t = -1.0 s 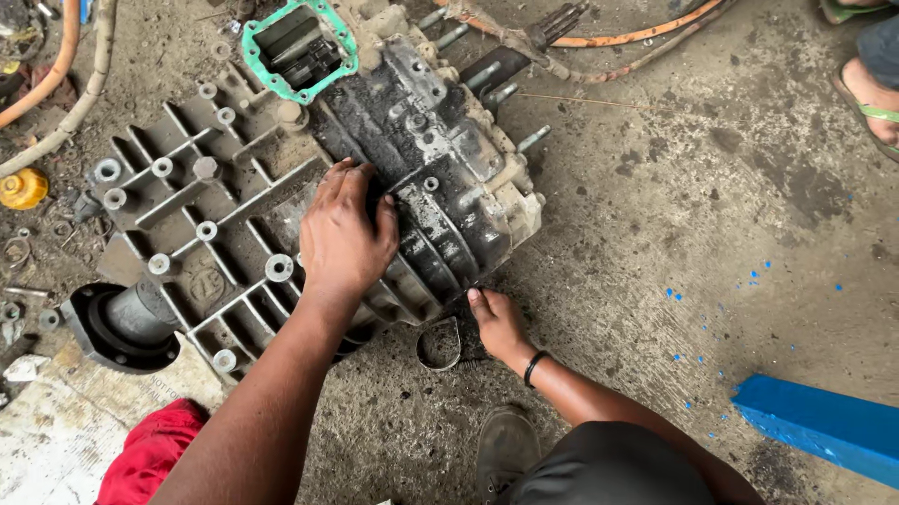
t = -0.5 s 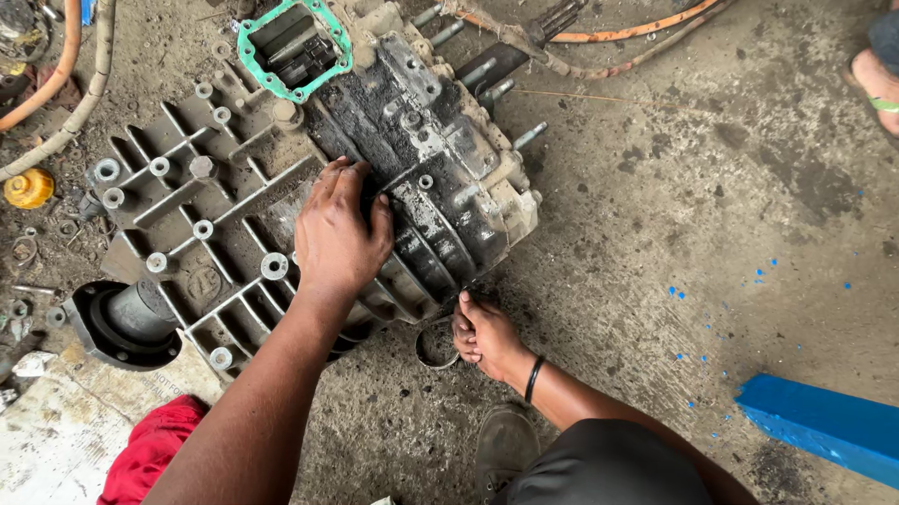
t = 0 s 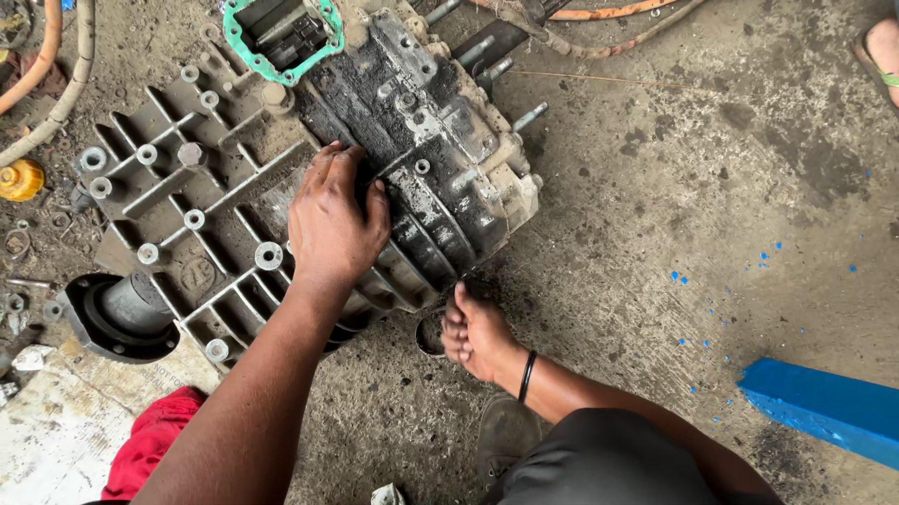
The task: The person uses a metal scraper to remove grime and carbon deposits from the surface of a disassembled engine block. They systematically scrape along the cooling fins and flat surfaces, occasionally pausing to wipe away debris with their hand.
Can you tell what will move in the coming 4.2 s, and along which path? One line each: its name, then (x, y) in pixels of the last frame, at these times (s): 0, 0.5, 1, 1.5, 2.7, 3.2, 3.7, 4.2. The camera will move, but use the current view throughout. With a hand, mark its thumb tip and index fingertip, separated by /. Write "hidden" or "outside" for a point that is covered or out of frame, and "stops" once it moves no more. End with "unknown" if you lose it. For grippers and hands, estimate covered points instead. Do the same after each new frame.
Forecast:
right hand: (467, 283)/(462, 319) (469, 277)/(462, 311) (471, 275)/(467, 308) (469, 276)/(471, 310) (456, 270)/(466, 304) (466, 273)/(477, 301) (461, 266)/(469, 285) (466, 275)/(472, 298)

